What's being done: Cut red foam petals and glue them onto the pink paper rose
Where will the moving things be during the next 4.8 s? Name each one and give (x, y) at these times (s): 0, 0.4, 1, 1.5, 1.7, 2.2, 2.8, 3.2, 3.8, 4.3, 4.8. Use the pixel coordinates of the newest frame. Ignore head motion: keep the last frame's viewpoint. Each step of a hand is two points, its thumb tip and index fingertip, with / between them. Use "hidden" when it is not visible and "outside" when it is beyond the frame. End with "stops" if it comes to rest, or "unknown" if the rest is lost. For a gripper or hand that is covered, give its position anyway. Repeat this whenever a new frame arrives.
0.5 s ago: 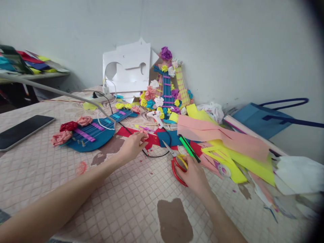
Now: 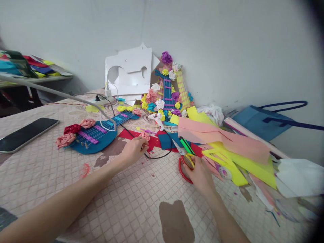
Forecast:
red foam petal: hidden hidden hidden hidden hidden (148, 149) (146, 145) (145, 144) (138, 140) (132, 141) (122, 143)
white hot glue gun: (157, 120) (157, 120) (157, 120) (157, 120) (157, 120) (157, 120) (157, 120) (157, 120) (156, 120) (162, 111) (163, 108)
left hand: (146, 146)/(147, 147) (146, 145)/(146, 147) (148, 146)/(148, 146) (139, 139)/(142, 142) (140, 141)/(142, 144) (148, 149)/(148, 149) (145, 146)/(145, 146) (144, 150)/(144, 150) (138, 140)/(136, 144) (134, 140)/(131, 145) (124, 140)/(122, 144)
right hand: (186, 164)/(189, 159) (189, 161)/(191, 162) (171, 173)/(167, 168) (165, 175)/(161, 173) (164, 172)/(159, 171) (160, 173)/(155, 173) (162, 150)/(158, 151) (158, 138)/(157, 141) (157, 126)/(159, 124) (159, 116)/(160, 118) (159, 116)/(162, 117)

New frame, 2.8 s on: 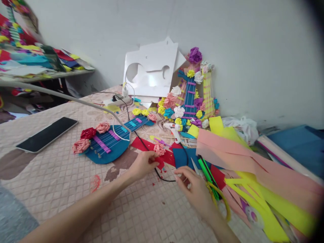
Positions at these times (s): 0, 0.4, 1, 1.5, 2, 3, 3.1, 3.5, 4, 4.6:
red foam petal: (160, 163) (159, 162) (152, 158) (145, 159) (135, 159) (163, 199) hidden hidden hidden (150, 137)
white hot glue gun: (174, 130) (174, 130) (173, 129) (181, 122) (184, 122) (182, 132) (181, 131) (180, 132) (179, 131) (174, 126)
left hand: (158, 164)/(159, 164) (157, 169)/(157, 169) (152, 159)/(149, 162) (147, 158)/(143, 162) (137, 157)/(134, 160) (171, 205)/(182, 206) outside/(199, 233) unknown
right hand: (179, 177)/(174, 176) (174, 158)/(173, 160) (173, 137)/(175, 135) (177, 128)/(178, 130) (180, 132)/(181, 133) (176, 141)/(179, 146) (176, 142)/(179, 146) (176, 142)/(179, 145) (175, 140)/(177, 142) (172, 135)/(172, 134)

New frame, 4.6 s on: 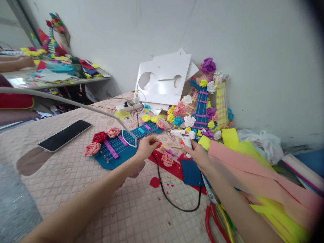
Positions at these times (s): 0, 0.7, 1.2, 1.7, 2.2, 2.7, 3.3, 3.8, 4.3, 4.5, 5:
red foam petal: (158, 145) (155, 134) (156, 134) (161, 135) (161, 137) (162, 135) (163, 133) stops
white hot glue gun: (184, 136) (175, 131) (172, 131) (175, 130) (172, 131) (175, 130) stops
left hand: (159, 143)/(159, 143) (157, 136)/(159, 133) (158, 136)/(159, 133) (164, 138)/(164, 133) (166, 140)/(166, 135) (166, 138)/(163, 133) (168, 138)/(164, 131) (169, 139)/(163, 131) (169, 138)/(163, 131) (169, 138)/(163, 130) (173, 136)/(168, 130)
right hand: (181, 145)/(181, 144) (173, 139)/(173, 139) (170, 138)/(170, 137) (173, 137)/(173, 135) (171, 137)/(170, 134) (173, 137)/(172, 135) stops

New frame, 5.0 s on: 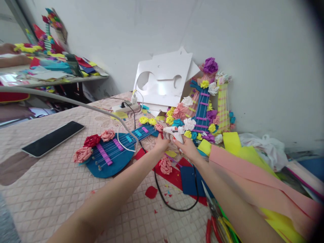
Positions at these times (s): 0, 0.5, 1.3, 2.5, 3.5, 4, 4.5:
red foam petal: (151, 192) (151, 192) (151, 192) (159, 137) (154, 139) stops
white hot glue gun: (176, 133) (177, 133) (181, 135) (171, 134) (168, 134) (168, 134) (172, 133)
right hand: (174, 140)/(173, 137) (175, 140)/(175, 140) (179, 144)/(178, 144) (169, 142)/(169, 139) (167, 141)/(167, 139) (167, 141)/(167, 139) (171, 141)/(170, 139)

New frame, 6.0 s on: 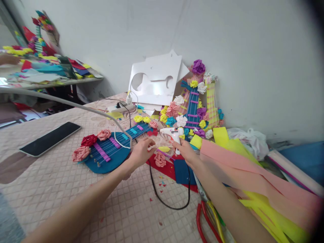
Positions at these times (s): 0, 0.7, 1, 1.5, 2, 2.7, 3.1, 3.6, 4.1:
white hot glue gun: (173, 134) (181, 138) (181, 139) (173, 144) (174, 144) (173, 146) (175, 144) (180, 142) (181, 142)
pink paper rose: (160, 159) (159, 157) (147, 139) (148, 139) (149, 139) (148, 138) (146, 128) (153, 128) (154, 128)
left hand: (155, 149)/(155, 146) (162, 161)/(163, 148) (146, 135)/(150, 137) (144, 134)/(149, 136) (144, 134)/(149, 136) (144, 134)/(149, 136) (144, 124)/(147, 126) (156, 130)/(153, 121) (155, 132)/(152, 121)
right hand: (170, 141)/(172, 144) (178, 144)/(180, 148) (178, 147)/(180, 153) (171, 153)/(171, 157) (172, 153)/(171, 157) (171, 155)/(169, 151) (173, 152)/(172, 154) (177, 150)/(177, 154) (178, 149)/(178, 154)

